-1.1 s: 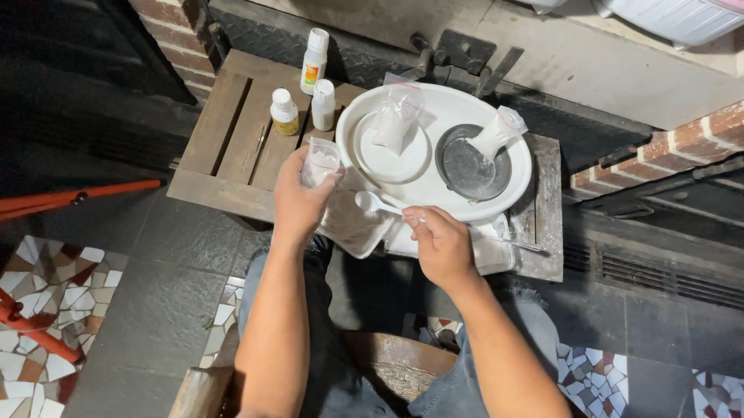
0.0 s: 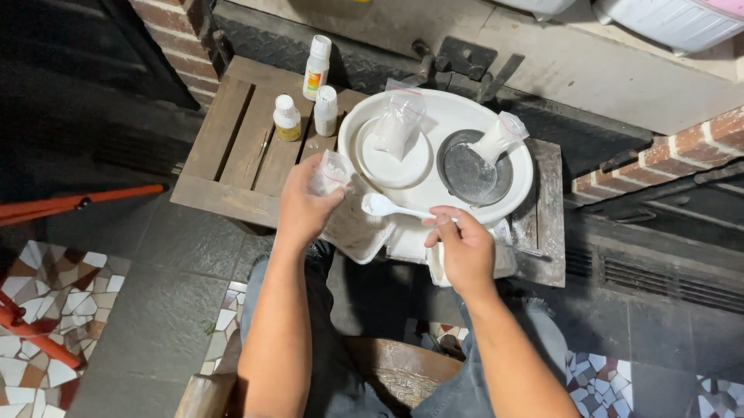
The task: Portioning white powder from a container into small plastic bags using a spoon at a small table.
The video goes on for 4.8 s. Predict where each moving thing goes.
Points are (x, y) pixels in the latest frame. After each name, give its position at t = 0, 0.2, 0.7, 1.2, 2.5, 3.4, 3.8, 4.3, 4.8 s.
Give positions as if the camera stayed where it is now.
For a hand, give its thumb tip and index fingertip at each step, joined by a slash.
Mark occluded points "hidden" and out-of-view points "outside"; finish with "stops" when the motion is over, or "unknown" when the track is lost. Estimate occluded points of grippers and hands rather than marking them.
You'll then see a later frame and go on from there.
small clear plastic bag of white powder: (330, 175) (346, 190) (339, 181) (322, 169) (352, 194) (318, 168) (320, 169) (337, 179) (353, 197)
white plastic spoon: (402, 210) (421, 198) (410, 200) (376, 228) (415, 199) (371, 214) (376, 214) (414, 198) (393, 205)
left hand: (348, 190)/(325, 158) (356, 208)/(343, 170) (355, 197)/(337, 160) (346, 178)/(315, 150) (363, 214)/(355, 175) (341, 175)/(311, 149) (343, 176)/(311, 149) (350, 196)/(331, 162) (367, 214)/(357, 178)
right hand: (444, 217)/(433, 210) (466, 210)/(454, 202) (446, 216)/(433, 213) (393, 225)/(386, 227) (457, 206)/(445, 202) (388, 218)/(381, 216) (393, 220)/(385, 213) (463, 207)/(452, 201) (425, 223)/(411, 223)

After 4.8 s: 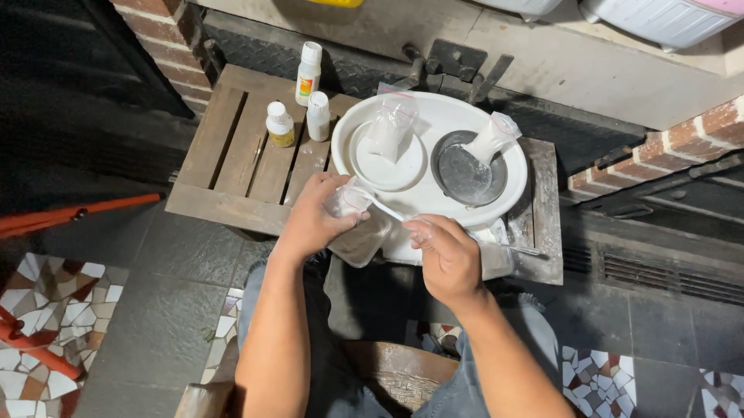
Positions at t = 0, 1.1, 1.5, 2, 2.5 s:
small clear plastic bag of white powder: (348, 202) (294, 171) stops
white plastic spoon: (386, 209) (357, 217) (368, 213) (345, 202) (340, 217)
left hand: (361, 218)/(351, 182) (314, 165)/(298, 151) (318, 166)/(304, 158) (316, 166)/(298, 155) (306, 163)/(292, 148)
right hand: (419, 226)/(404, 226) (369, 236)/(369, 237) (378, 236)/(377, 236) (351, 227)/(352, 230) (362, 240)/(346, 233)

